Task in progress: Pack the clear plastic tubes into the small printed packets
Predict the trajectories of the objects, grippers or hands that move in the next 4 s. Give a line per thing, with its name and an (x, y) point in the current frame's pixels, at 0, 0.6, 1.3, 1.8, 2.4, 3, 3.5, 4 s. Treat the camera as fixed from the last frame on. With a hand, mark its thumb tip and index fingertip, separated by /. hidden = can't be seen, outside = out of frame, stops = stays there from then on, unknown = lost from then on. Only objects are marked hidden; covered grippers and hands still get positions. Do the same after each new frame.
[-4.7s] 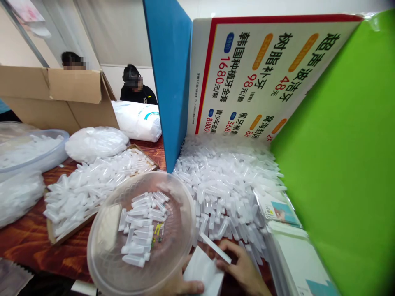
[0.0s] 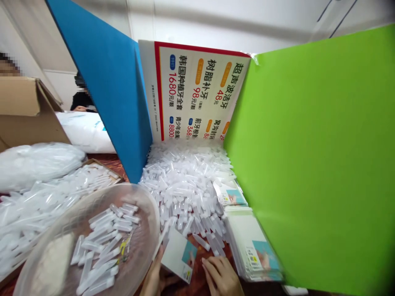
white and teal printed packet: (179, 254) (180, 272) (171, 288) (168, 282) outside outside outside outside
left hand: (162, 251)/(173, 245) (175, 276)/(177, 278) (166, 278)/(177, 274) (156, 294)/(167, 263) outside/(161, 276) outside/(161, 275) (171, 295)/(176, 263) outside/(172, 268)
right hand: (211, 266)/(202, 261) (209, 250)/(214, 237) (180, 281)/(180, 269) (196, 244)/(193, 237) (163, 269)/(165, 279) (105, 249)/(102, 252) (192, 252)/(192, 250) (181, 257)/(181, 255)

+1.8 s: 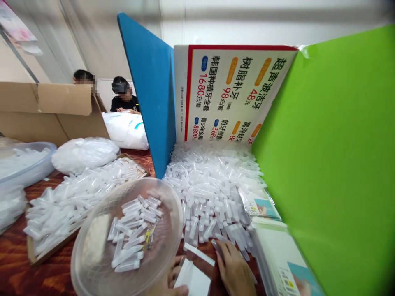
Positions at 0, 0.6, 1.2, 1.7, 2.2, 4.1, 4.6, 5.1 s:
white and teal printed packet: (193, 279) (177, 283) (175, 284) (191, 291) (187, 294) hidden hidden hidden
white and teal printed packet: (286, 260) (286, 260) (286, 260) (286, 260) (286, 260) (303, 272) (192, 275) outside
clear plastic tube: hidden hidden hidden hidden hidden (217, 272) (205, 272) hidden
left hand: (179, 288)/(188, 261) outside/(183, 272) outside/(183, 271) (194, 292)/(197, 263) outside/(194, 267) (217, 271)/(220, 280) (187, 277)/(188, 280) outside
right hand: (219, 249)/(215, 241) (187, 265)/(188, 275) (137, 233)/(134, 235) (215, 256)/(215, 254) (204, 258)/(203, 256) outside/(300, 292) (214, 276)/(205, 263) (218, 272)/(213, 268)

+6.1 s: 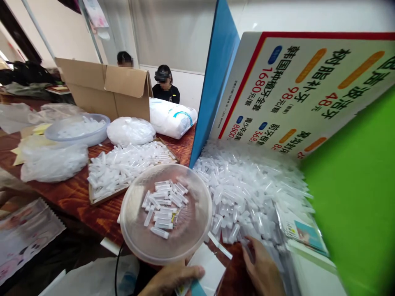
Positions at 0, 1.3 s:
left hand: (203, 272)/(209, 262) (200, 281)/(208, 252)
right hand: (244, 245)/(242, 239) (224, 220)/(226, 206)

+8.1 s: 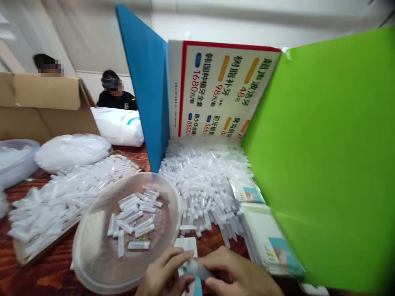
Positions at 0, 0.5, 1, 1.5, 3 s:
white and teal printed packet: (187, 259) (187, 259) (187, 259) (190, 265) (201, 279)
clear plastic tube: (200, 271) (225, 274) (210, 266) (210, 251) hidden
left hand: (188, 282)/(190, 259) (216, 279)/(220, 270) (202, 276)/(209, 270) (191, 274)/(188, 251) (199, 290)/(197, 258)
right hand: (203, 289)/(200, 295) (238, 276)/(224, 267) (225, 241)/(218, 242) (212, 249)/(208, 246) (217, 261)/(212, 263)

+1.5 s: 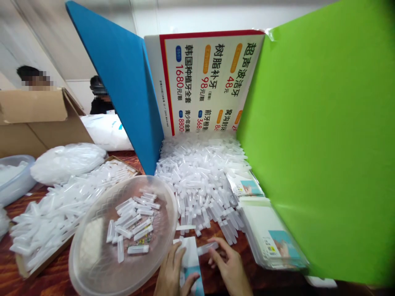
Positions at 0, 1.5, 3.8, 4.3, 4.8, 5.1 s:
white and teal printed packet: (189, 263) (198, 277) hidden hidden hidden hidden
white and teal printed packet: (273, 235) (273, 235) (274, 234) (199, 245) (191, 269) (192, 282)
clear plastic tube: hidden hidden (216, 242) (216, 242) (209, 236) hidden
left hand: (191, 271)/(186, 249) (195, 288)/(195, 255) unknown
right hand: (208, 246)/(206, 242) (213, 258)/(210, 259) (289, 262)/(274, 243) (210, 267)/(202, 261) (210, 238)/(210, 223) (198, 254)/(199, 260)

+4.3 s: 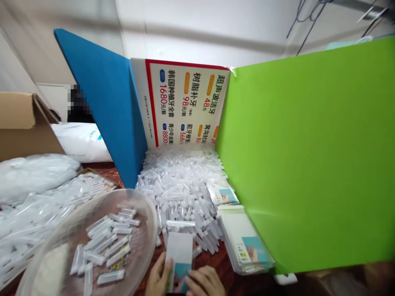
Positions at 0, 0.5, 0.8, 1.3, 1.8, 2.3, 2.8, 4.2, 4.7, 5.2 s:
white and teal printed packet: (180, 259) (170, 287) outside outside outside (155, 295) (163, 293) hidden hidden hidden
white and teal printed packet: (246, 240) (246, 240) (246, 240) (246, 240) (246, 240) (246, 240) (246, 240) (242, 235) (208, 251) (169, 269)
clear plastic tube: (196, 252) (188, 247) hidden hidden hidden hidden hidden hidden hidden hidden
clear plastic tube: (111, 277) (111, 277) (111, 277) (111, 277) (111, 277) (102, 283) (181, 234) hidden hidden hidden
left hand: (173, 256)/(176, 254) (157, 292)/outside (160, 292)/outside outside/(165, 284) unknown
right hand: (190, 281)/(182, 277) (190, 250)/(191, 234) (178, 269)/(179, 275) (196, 244)/(192, 240) (161, 287)/(169, 290) (107, 281)/(99, 279) (176, 232)/(180, 222) (263, 269)/(253, 247) unknown

